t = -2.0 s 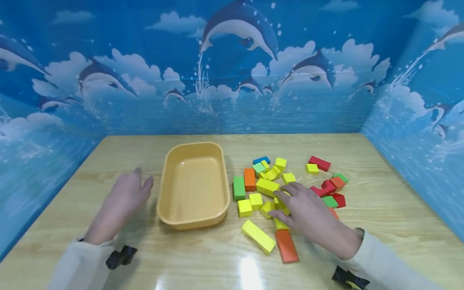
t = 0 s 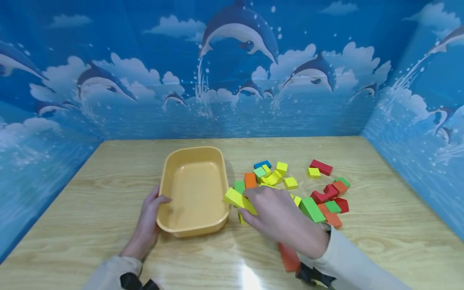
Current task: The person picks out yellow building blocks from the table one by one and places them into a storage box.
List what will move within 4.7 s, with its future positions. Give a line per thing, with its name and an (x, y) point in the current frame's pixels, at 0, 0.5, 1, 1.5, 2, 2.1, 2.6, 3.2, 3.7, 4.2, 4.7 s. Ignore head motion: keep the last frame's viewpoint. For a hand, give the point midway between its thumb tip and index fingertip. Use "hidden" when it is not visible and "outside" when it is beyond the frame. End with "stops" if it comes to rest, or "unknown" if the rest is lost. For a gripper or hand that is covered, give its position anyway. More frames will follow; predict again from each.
long flat yellow block: (241, 201) (205, 201) (198, 218) stops
right hand: (241, 208) (207, 205) (200, 219) (198, 219) (200, 208) (206, 201) (272, 170) (289, 180) (288, 185) (285, 183) (269, 192)

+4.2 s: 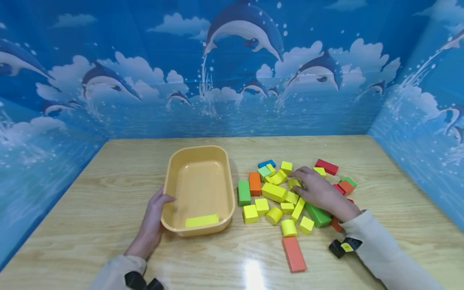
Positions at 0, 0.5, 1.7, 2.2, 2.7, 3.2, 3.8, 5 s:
thick yellow rectangular block: (274, 192) (273, 192) (273, 192) (262, 181) (217, 192) (198, 205) (198, 209) (202, 211)
right hand: (289, 183) (274, 192) (274, 193) (263, 184) (217, 194) (201, 208) (196, 209) (200, 206)

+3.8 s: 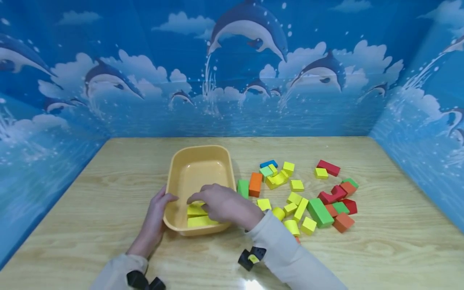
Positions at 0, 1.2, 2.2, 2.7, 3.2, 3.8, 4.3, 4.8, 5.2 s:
yellow arch block: (277, 180) (277, 180) (277, 180) (277, 181) (277, 181) (276, 183) (239, 177) (205, 192) (203, 200)
right hand: (198, 208) (203, 205) (197, 207) (237, 166) (279, 171) (284, 183) (244, 178) (210, 191) (208, 197)

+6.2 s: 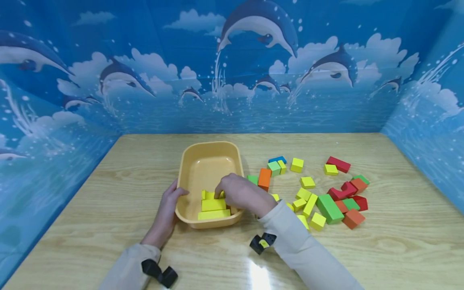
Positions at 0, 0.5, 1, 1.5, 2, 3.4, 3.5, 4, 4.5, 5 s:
yellow cube: (276, 198) (276, 198) (276, 198) (274, 202) (271, 194) (219, 184) stops
right hand: (222, 198) (225, 190) (268, 190) (269, 203) (267, 195) (221, 182) (221, 182) (221, 178) (247, 176) (255, 206)

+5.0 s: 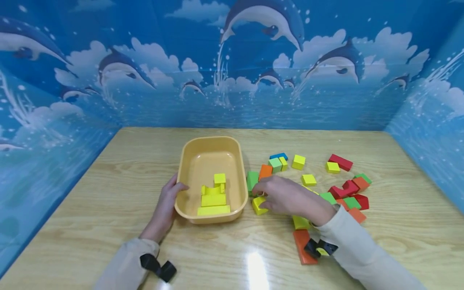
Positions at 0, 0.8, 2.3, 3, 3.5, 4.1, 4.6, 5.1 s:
yellow cube: (260, 205) (252, 181) (207, 180) (205, 180) (206, 180) (203, 179) (200, 179) (208, 179)
right hand: (256, 204) (243, 177) (206, 178) (209, 180) (211, 181) (212, 179) (213, 179) (235, 158)

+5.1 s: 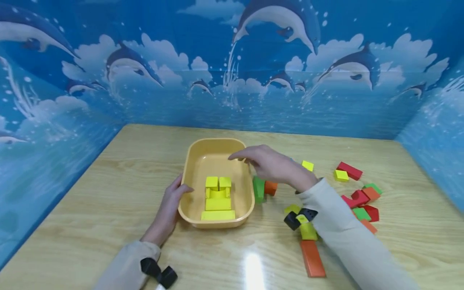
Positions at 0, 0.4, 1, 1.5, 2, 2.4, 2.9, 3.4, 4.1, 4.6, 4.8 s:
yellow cube: (307, 166) (306, 170) (305, 175) (293, 163) (234, 170) (231, 177) stops
left hand: (190, 180) (190, 180) (192, 181) (197, 185) stops
right hand: (243, 161) (299, 166) (302, 175) (287, 165) (228, 170) (227, 174) (228, 177) (233, 169) (310, 193) (318, 212) (320, 209)

